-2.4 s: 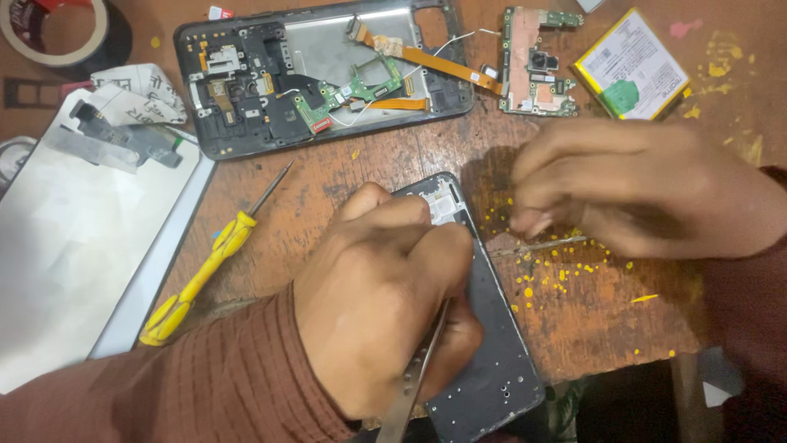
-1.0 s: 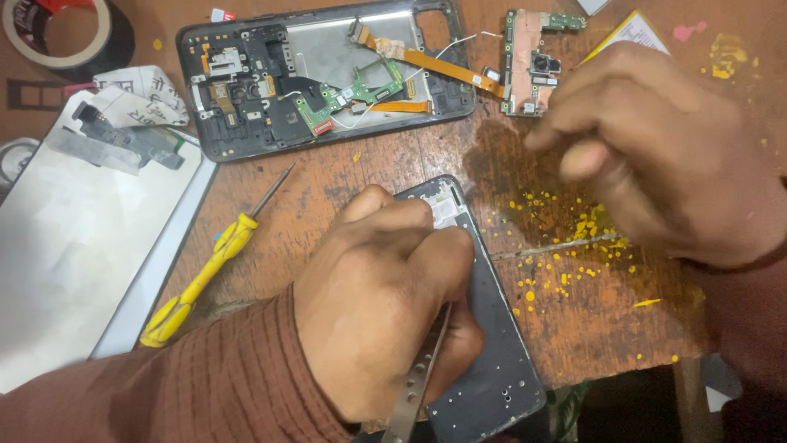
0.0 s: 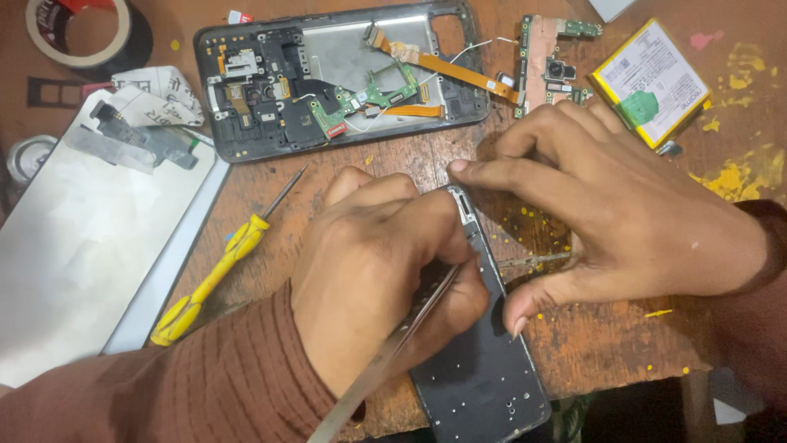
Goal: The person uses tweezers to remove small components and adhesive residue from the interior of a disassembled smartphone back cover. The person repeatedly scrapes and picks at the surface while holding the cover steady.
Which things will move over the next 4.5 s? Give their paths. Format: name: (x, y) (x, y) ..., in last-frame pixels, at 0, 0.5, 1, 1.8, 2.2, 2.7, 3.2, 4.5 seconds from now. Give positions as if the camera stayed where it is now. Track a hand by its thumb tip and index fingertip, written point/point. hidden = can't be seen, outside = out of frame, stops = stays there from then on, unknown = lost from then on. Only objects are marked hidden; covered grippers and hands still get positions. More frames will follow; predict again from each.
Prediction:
metal tweezers: (387, 353) (389, 353) (390, 356) (399, 350) (390, 342) (396, 348) (417, 360) (409, 371)
black phone back cover with silver patch: (461, 335) (461, 335) (461, 337) (463, 333) (462, 329) (457, 317) (453, 364) (443, 374)
left hand: (469, 287)/(449, 269) (469, 296)/(450, 275) (470, 291)/(454, 270) (470, 283)/(453, 261) (463, 273)/(449, 253) (447, 264)/(421, 254) (447, 325)/(448, 294) (470, 312)/(446, 291)
right hand: (518, 335)/(471, 170) (521, 339)/(465, 172) (520, 335)/(463, 177) (521, 336)/(466, 179) (522, 335)/(466, 178) (530, 329)/(491, 187) (512, 337)/(503, 287) (524, 404)/(504, 344)

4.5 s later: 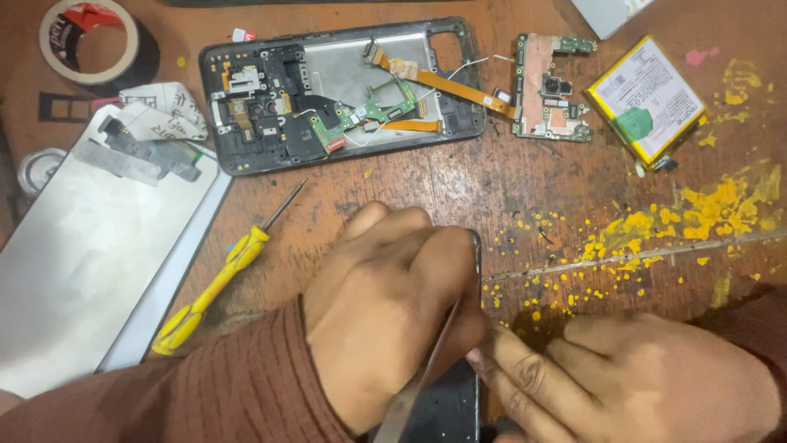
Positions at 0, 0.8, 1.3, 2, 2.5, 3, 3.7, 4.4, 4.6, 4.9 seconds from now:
left hand: (477, 320)/(454, 299) (471, 314)/(453, 295) (469, 318)/(450, 299) (469, 313)/(448, 288) (474, 299)/(451, 286) (470, 310)/(448, 291) (475, 304)/(454, 277) (476, 306)/(456, 288) (477, 299)/(452, 279) (471, 309)/(449, 288)
right hand: (529, 411)/(510, 352) (534, 395)/(513, 354) (517, 391)/(502, 357) (529, 380)/(509, 348) (523, 379)/(507, 348) (520, 383)/(512, 355) (524, 380)/(503, 351) (520, 387)/(503, 355) (520, 381)/(505, 350) (515, 381)/(504, 354)

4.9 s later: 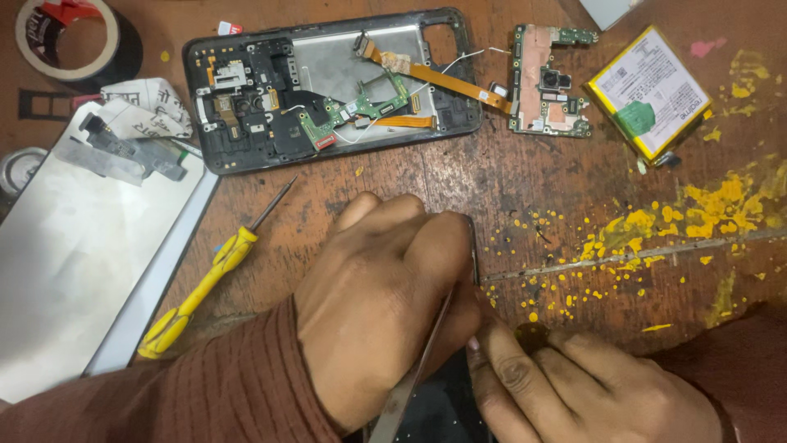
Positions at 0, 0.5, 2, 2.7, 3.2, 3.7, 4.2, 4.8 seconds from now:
metal tweezers: (412, 373) (423, 374) (417, 411) (421, 415) (421, 409) (417, 409) (423, 396) (444, 390)
black phone back cover with silver patch: (448, 372) (452, 373) (439, 405) (438, 413) (440, 409) (438, 409) (440, 398) (455, 385)
left hand: (469, 304)/(446, 284) (478, 295)/(457, 280) (481, 320)/(458, 286) (492, 313)/(465, 279) (493, 312)/(467, 291) (490, 313)/(468, 278) (479, 312)/(464, 282) (491, 306)/(481, 282)
right hand: (513, 376)/(502, 349) (516, 375)/(501, 341) outside/(517, 377) outside/(485, 370) outside/(491, 369) outside/(494, 368) (503, 421)/(502, 366) (507, 398)/(502, 367)

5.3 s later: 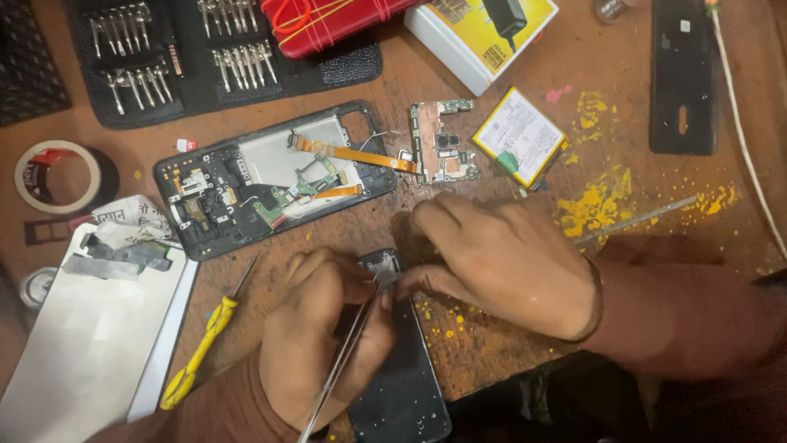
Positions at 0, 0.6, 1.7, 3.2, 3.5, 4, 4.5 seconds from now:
metal tweezers: (339, 363) (378, 411) (386, 414) (341, 439) (300, 425) (318, 397) (325, 410)
black phone back cover with silver patch: (391, 359) (386, 332) (382, 337) (360, 350) (333, 375) (338, 384) (347, 390)
left hand: (381, 307)/(364, 296) (396, 397)/(381, 384) (400, 409)/(393, 384) (363, 425)/(364, 405) (351, 366)/(337, 357) (368, 327)/(347, 320) (379, 328)/(352, 322)
right hand: (411, 285)/(440, 236) (404, 251)/(394, 232) (396, 279)/(393, 246) (418, 317)/(353, 238) (407, 325)/(387, 253) (393, 318)/(365, 248) (405, 312)/(391, 253)

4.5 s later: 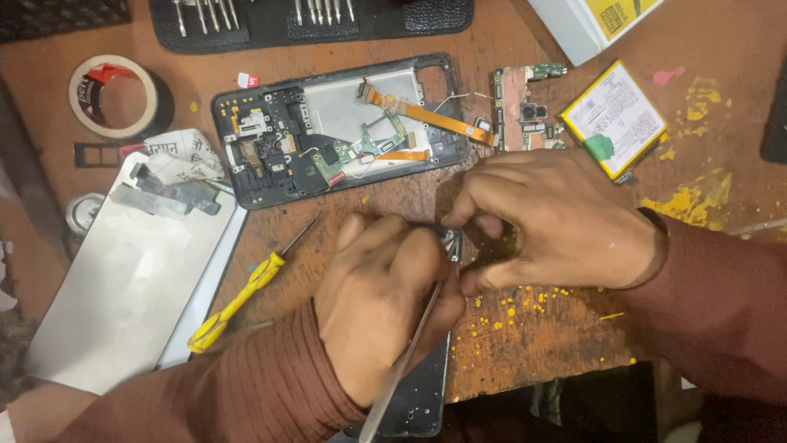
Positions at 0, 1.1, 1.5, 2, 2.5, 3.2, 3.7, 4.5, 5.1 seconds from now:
metal tweezers: (400, 365) (390, 366) (398, 365) (401, 366) (398, 360) (395, 348) (413, 348) (408, 342) (410, 342)
right hand: (476, 285)/(471, 222) (468, 290)/(452, 222) (467, 290)/(456, 220) (470, 290)/(454, 219) (465, 288)/(453, 219) (464, 297)/(449, 228) (464, 285)/(452, 227) stops

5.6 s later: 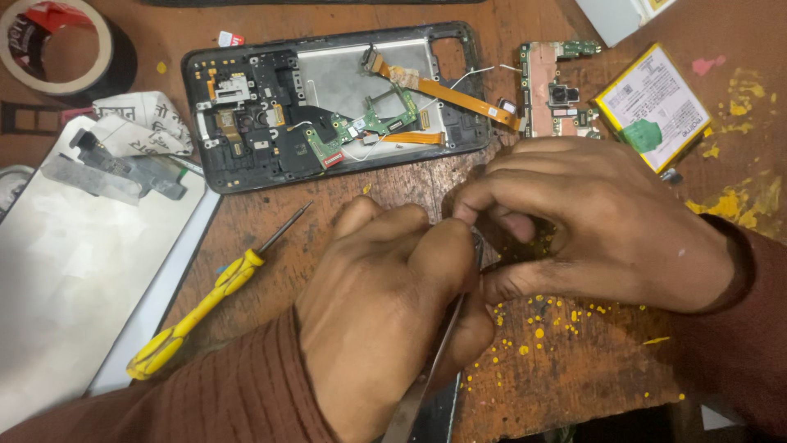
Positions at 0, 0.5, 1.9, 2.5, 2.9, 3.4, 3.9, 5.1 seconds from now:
metal tweezers: (427, 373) (424, 372) (427, 370) (431, 372) (425, 370) (410, 368) (409, 374) (415, 414)
black phone back cover with silver patch: (439, 375) (440, 375) (442, 374) (442, 374) (440, 374) (429, 353) (427, 350) (425, 334)
left hand: (468, 325)/(456, 279) (469, 316)/(460, 289) (467, 313)/(458, 287) (472, 319)/(464, 286) (468, 312)/(464, 277) (452, 328)/(437, 312) (451, 356)/(437, 325) (455, 411)/(418, 383)
right hand: (488, 294)/(467, 217) (491, 294)/(469, 220) (497, 293)/(476, 217) (493, 294)/(471, 214) (492, 294)/(470, 215) (511, 254)/(499, 229) (526, 272)/(509, 240) (583, 213)/(530, 206)

